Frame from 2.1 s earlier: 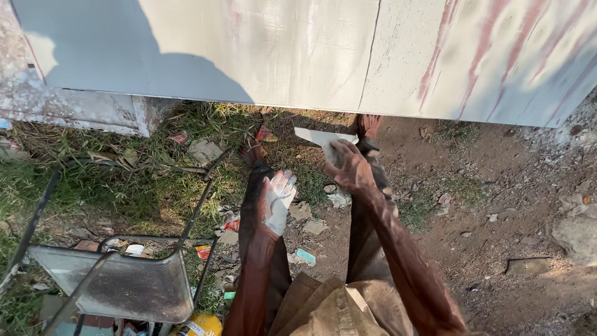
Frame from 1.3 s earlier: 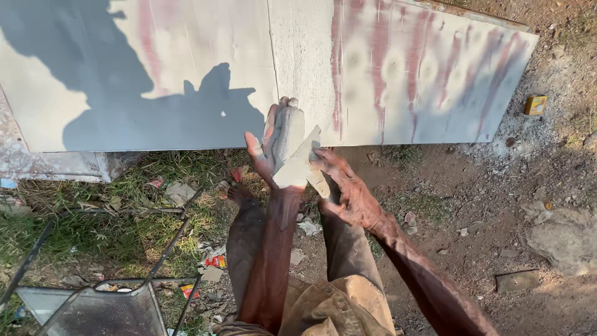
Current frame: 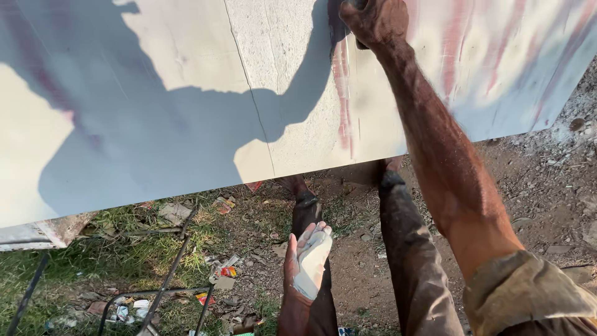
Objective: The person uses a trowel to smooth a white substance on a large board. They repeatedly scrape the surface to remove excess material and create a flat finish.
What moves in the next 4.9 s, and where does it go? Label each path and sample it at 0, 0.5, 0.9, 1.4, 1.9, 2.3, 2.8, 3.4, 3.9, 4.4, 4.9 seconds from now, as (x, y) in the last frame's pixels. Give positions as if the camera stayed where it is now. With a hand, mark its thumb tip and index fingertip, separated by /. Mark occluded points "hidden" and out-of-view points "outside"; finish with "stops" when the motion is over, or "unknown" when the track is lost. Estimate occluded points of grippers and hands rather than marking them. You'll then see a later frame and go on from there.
putty-coated T-shaped trowel: (369, 53) (359, 14) (360, 87) (323, 175) (365, 199) (416, 166) (398, 14) (391, 20) (372, 143) (335, 200) (335, 197)
left hand: (289, 236)/(314, 224) (286, 230)/(308, 217) (280, 228)/(305, 213) (248, 225)/(275, 206) (315, 177)/(348, 162) (346, 172)/(347, 166) (317, 202)/(333, 191) (326, 193)/(344, 181) (299, 214)/(314, 203) (295, 179)/(314, 175) (241, 172)/(286, 139)

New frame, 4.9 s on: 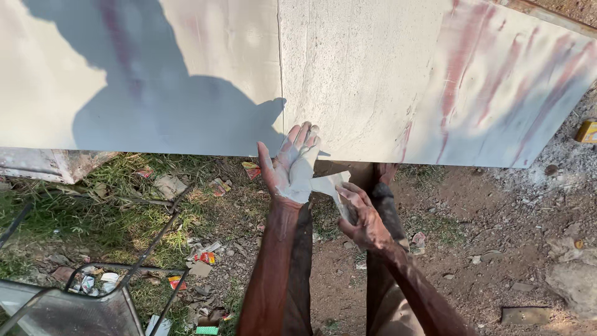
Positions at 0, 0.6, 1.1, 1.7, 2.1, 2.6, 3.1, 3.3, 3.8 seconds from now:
putty-coated T-shaped trowel: (333, 188) outside outside outside outside (309, 29) (316, 180) (354, 191) (381, 186)
left hand: (257, 144)/(300, 125) (260, 208)/(284, 198) (259, 208)/(284, 198) (260, 208)/(285, 198) (259, 210)/(285, 201) (256, 211)/(283, 203) (253, 218)/(272, 205) (286, 175)/(299, 165) (328, 139)/(365, 112)
right hand: (340, 218)/(340, 185) (187, 6)/outside (332, 19)/outside outside outside (298, 54)/(315, 24) (313, 202)/(322, 178) (368, 219)/(355, 186) (392, 229)/(397, 189)

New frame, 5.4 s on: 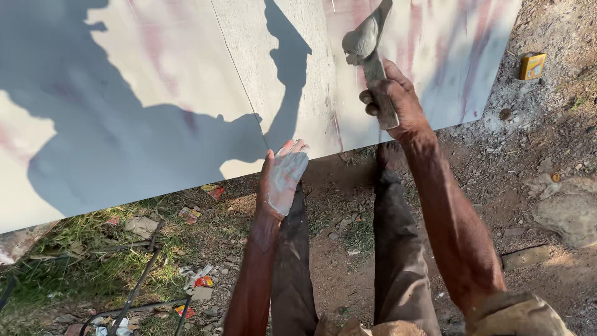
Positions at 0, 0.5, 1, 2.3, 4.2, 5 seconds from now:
putty-coated T-shaped trowel: (371, 58) (349, 29) (350, 34) (326, 182) (253, 42) (377, 183)
left hand: (267, 152)/(294, 142) (299, 197)/(319, 190) (297, 186)/(317, 178) (298, 144)/(333, 136) (249, 206)/(274, 193) (299, 164)/(328, 155)
right hand: (376, 87)/(366, 59) (331, 19)/(337, 32) (334, 38)/(344, 21) (337, 213)/(330, 179) (236, 48)/(241, 13) (408, 208)/(374, 175)

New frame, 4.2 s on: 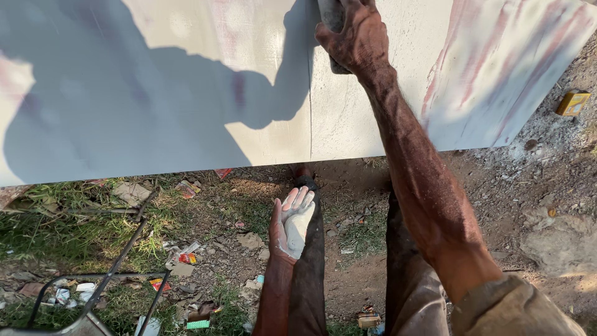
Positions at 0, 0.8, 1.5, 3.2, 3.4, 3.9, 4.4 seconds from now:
putty-coated T-shaped trowel: (332, 13) (440, 207) (465, 186) (451, 39) (432, 76) (393, 153) (399, 195)
left hand: (274, 200)/(297, 187) (346, 165)/(373, 160) (396, 142)/(440, 115) (372, 179)/(382, 172) (368, 182)/(378, 174) (337, 186)/(350, 174) (359, 184)/(368, 172)
right hand: (310, 15)/outside (474, 241)/(434, 196) (470, 215)/(461, 169) (433, 49)/(459, 18) (413, 100)/(440, 67) (373, 168)/(401, 150) (399, 213)/(398, 187)

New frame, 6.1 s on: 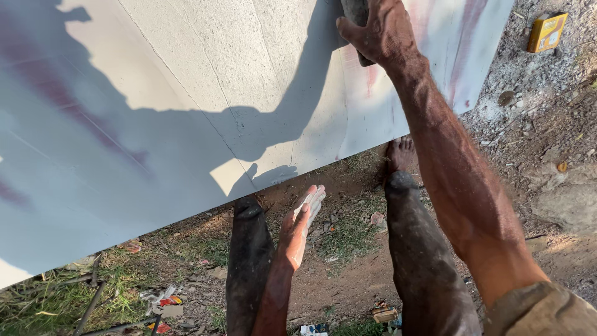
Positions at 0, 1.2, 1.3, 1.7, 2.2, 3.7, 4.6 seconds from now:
putty-coated T-shaped trowel: hidden (305, 233) (310, 230) (354, 177) outside (300, 62) outside
left hand: (307, 204)/(315, 185) (271, 187)/(305, 170) (270, 192)/(302, 171) (242, 191)/(280, 162) (240, 180)/(271, 155) stops

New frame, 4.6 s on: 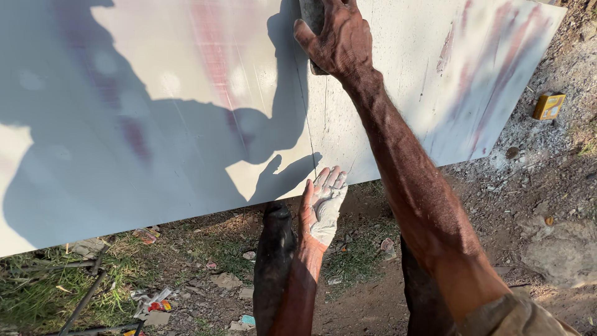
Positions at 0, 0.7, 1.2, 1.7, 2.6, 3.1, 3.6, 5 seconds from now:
putty-coated T-shaped trowel: (313, 13) (340, 217) (508, 238) (493, 236) (488, 62) hidden hidden (375, 234)
left hand: (306, 179)/(330, 168) (266, 255)/(283, 233) (387, 190)/(431, 179) (427, 191)/(468, 163) (375, 211)/(381, 198) (371, 208)/(377, 198) (371, 213)/(378, 199) (339, 193)/(368, 178)
right hand: (288, 16)/outside (338, 235)/(343, 207) (516, 283)/(493, 229) (489, 258)/(484, 216) (483, 81)/(490, 44) unknown

